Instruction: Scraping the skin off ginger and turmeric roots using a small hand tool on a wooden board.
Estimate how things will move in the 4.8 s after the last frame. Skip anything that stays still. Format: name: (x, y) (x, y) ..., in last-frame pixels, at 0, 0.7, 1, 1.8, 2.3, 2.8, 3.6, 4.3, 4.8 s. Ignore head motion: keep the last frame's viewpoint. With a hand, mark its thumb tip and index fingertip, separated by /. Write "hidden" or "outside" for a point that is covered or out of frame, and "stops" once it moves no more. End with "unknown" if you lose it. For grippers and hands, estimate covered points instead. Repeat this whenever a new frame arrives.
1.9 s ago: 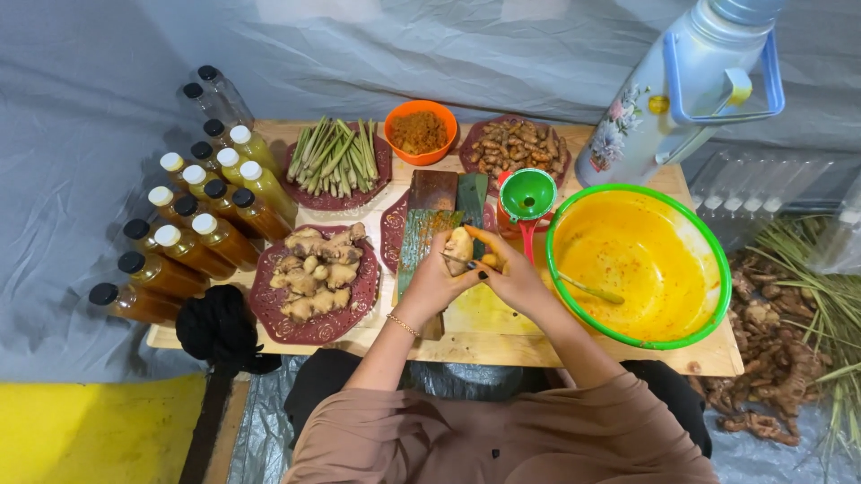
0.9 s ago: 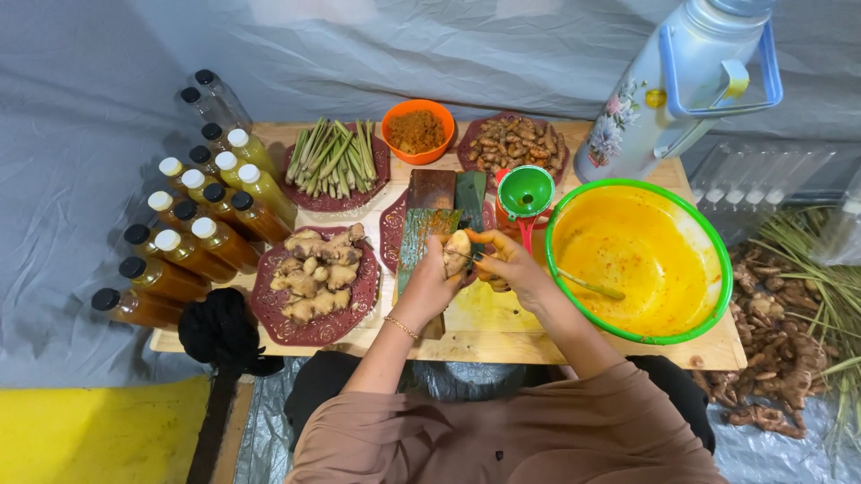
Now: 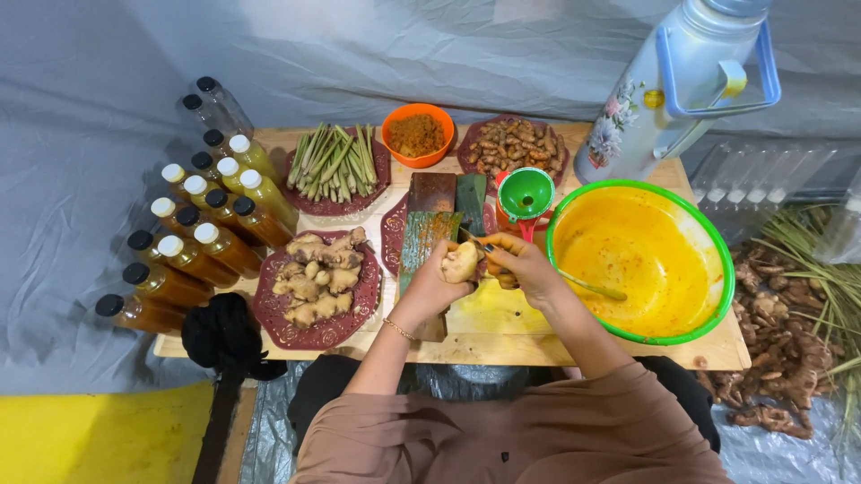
pale knobby ginger root: (460, 262) (458, 254) (462, 250) (459, 254) (458, 254) (458, 254) (456, 250) (452, 249) (448, 250)
left hand: (480, 285)/(467, 249) (443, 240)/(456, 247) (463, 250)/(464, 244) (469, 263)/(462, 236) (480, 274)/(468, 238) (475, 269)/(464, 237) (460, 265)/(456, 236) (448, 262)/(449, 235) (467, 273)/(448, 246)

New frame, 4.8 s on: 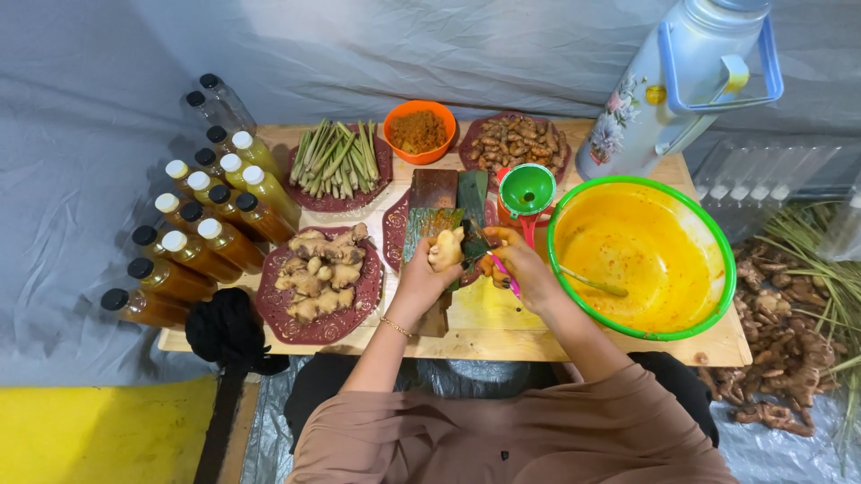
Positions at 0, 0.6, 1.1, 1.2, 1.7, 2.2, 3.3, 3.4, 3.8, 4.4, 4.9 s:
pale knobby ginger root: (447, 249) (460, 255) (454, 247) (455, 249) (458, 251) (452, 247) (448, 242) (450, 241) (449, 244) (436, 235) (441, 238)
small pink-handled knife: (495, 259) (486, 251) (488, 256) (492, 255) (484, 255) (485, 258) (485, 254) (490, 255) (500, 247) (505, 243) (496, 249)
left hand: (466, 272)/(447, 245) (482, 274)/(463, 246) (483, 267)/(457, 243) (476, 268)/(452, 240) (468, 271)/(459, 238) (457, 264)/(450, 236) (453, 259)/(448, 232) (449, 259)/(447, 232) (448, 261)/(448, 234) (442, 234)/(431, 227) (426, 229)/(430, 227)
right hand: (495, 248)/(489, 227) (491, 259)/(489, 229) (497, 267)/(493, 238) (500, 265)/(499, 235) (487, 258)/(488, 230) (495, 266)/(497, 229) (495, 267)/(494, 227) (501, 263)/(497, 220) (513, 263)/(509, 223) (501, 258)/(502, 221) (484, 252)/(487, 275)

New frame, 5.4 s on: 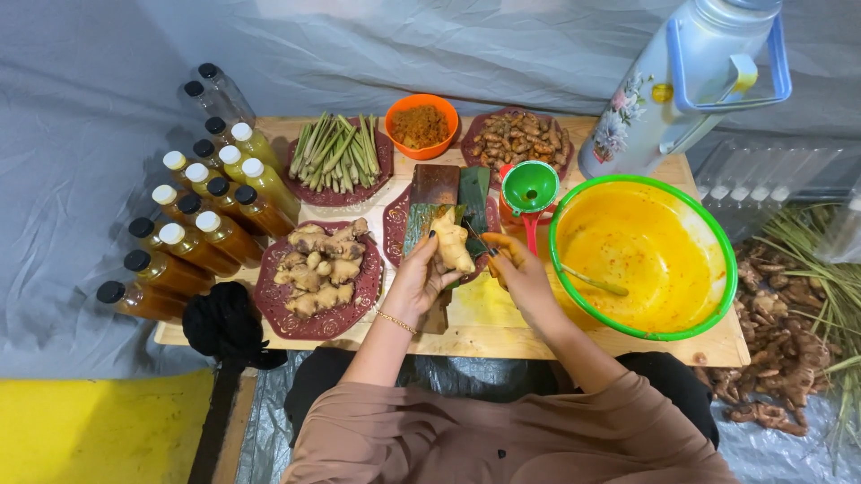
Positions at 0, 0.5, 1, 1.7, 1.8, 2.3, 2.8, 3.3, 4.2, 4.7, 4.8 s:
pale knobby ginger root: (452, 242) (457, 242) (464, 250) (468, 247) (466, 247) (454, 240) (470, 237) (468, 241) stops
left hand: (433, 236)/(439, 234) (441, 241)/(436, 230) (461, 250)/(451, 226) (457, 249)/(449, 228) (454, 247)/(445, 226) (444, 244)/(421, 234) (467, 257)/(458, 233) (469, 257)/(460, 231) (452, 246)/(453, 241) stops

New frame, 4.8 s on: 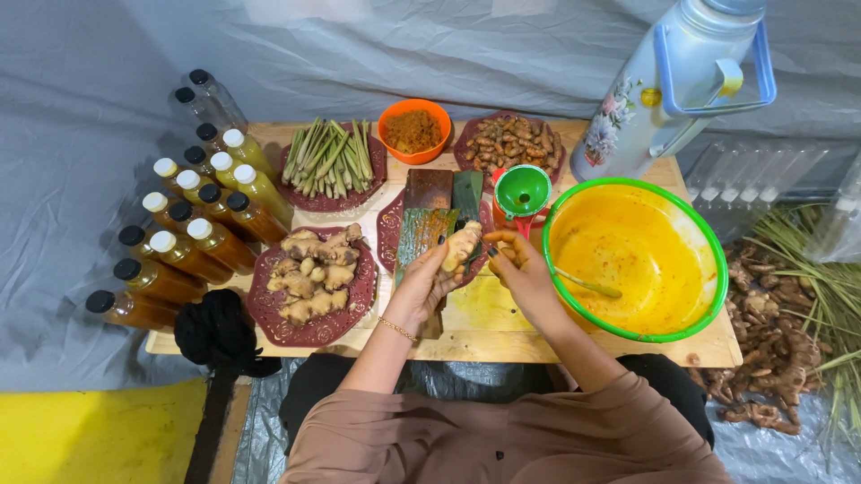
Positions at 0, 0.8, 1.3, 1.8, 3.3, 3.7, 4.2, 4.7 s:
small pink-handled knife: (490, 249) (486, 262) (485, 263) (485, 264) (483, 259) (483, 258) (480, 267) (488, 251)
left hand: (443, 243)/(450, 248) (450, 245)/(453, 240) (454, 249)/(454, 231) (451, 253)/(450, 233) (447, 245)/(455, 230) (424, 233)/(455, 247) (431, 231)/(472, 251) (433, 233)/(470, 258)

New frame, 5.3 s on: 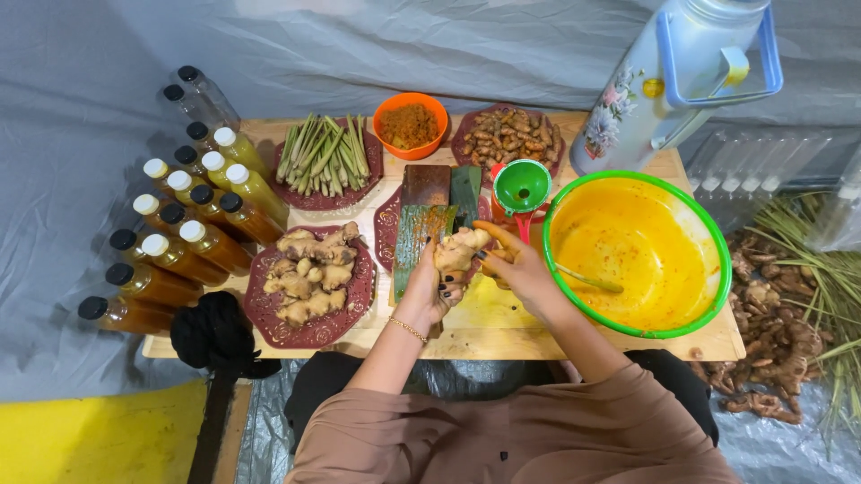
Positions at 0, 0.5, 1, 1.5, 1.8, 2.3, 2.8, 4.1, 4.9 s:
pale knobby ginger root: (459, 251) (459, 251) (454, 245) (451, 247) (452, 246) (451, 245) (453, 249) (433, 230) (462, 244)
small pink-handled knife: (482, 255) (486, 253) (483, 251) (489, 246) (491, 238) (487, 245) (494, 237) (480, 252) (485, 255)
left hand: (426, 232)/(465, 253) (428, 230)/(465, 254) (426, 226)/(461, 250) (433, 222)/(444, 251) (433, 225)/(444, 252) (438, 235)/(467, 249) (436, 228)/(470, 246) (420, 227)/(424, 223) (471, 263)/(459, 254)
right hand: (482, 254)/(480, 220) (485, 251)/(479, 223) (483, 251)/(481, 216) (491, 247)/(484, 220) (498, 240)/(485, 225) (489, 245)/(482, 222) (501, 237)/(489, 229) (486, 253)/(475, 246) (484, 255)/(484, 222)

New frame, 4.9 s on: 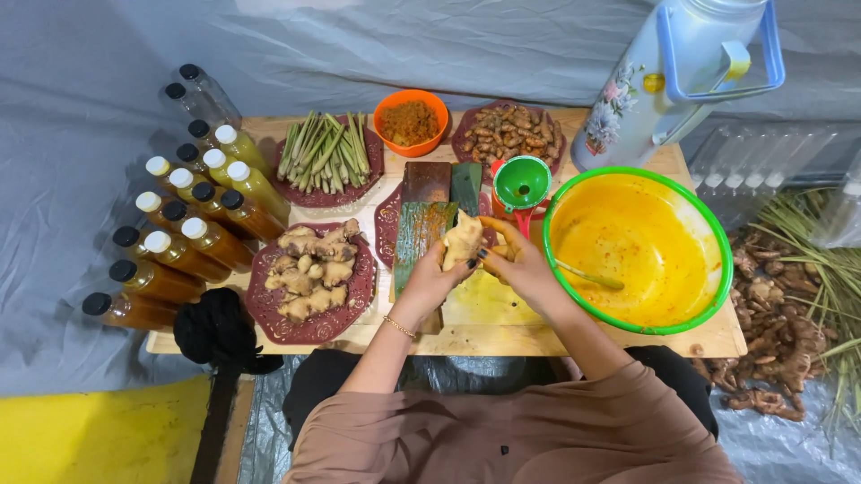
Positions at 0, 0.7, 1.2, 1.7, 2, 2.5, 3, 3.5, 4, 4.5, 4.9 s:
small pink-handled knife: (484, 251) (489, 244) (490, 242) (490, 247) (490, 244) (490, 243) (491, 239) (490, 241) (493, 232) (486, 227) (485, 227)
left hand: (470, 260)/(458, 251) (473, 263)/(463, 257) (471, 264)/(463, 260) (467, 270)/(462, 266) (469, 270)/(461, 265) (465, 278)/(459, 264) (462, 273)/(458, 257) (467, 270)/(458, 259) (464, 267)/(456, 248) (469, 277)/(466, 253) (470, 271)/(467, 247)
right hand: (483, 252)/(483, 219) (491, 243)/(485, 225) (494, 243)/(486, 228) (490, 248)/(486, 228) (493, 246)/(485, 228) (494, 245)/(487, 232) (497, 240)/(490, 232) (493, 242)/(486, 228) (501, 232)/(492, 220) (493, 238)/(498, 198) (493, 238)/(498, 197)

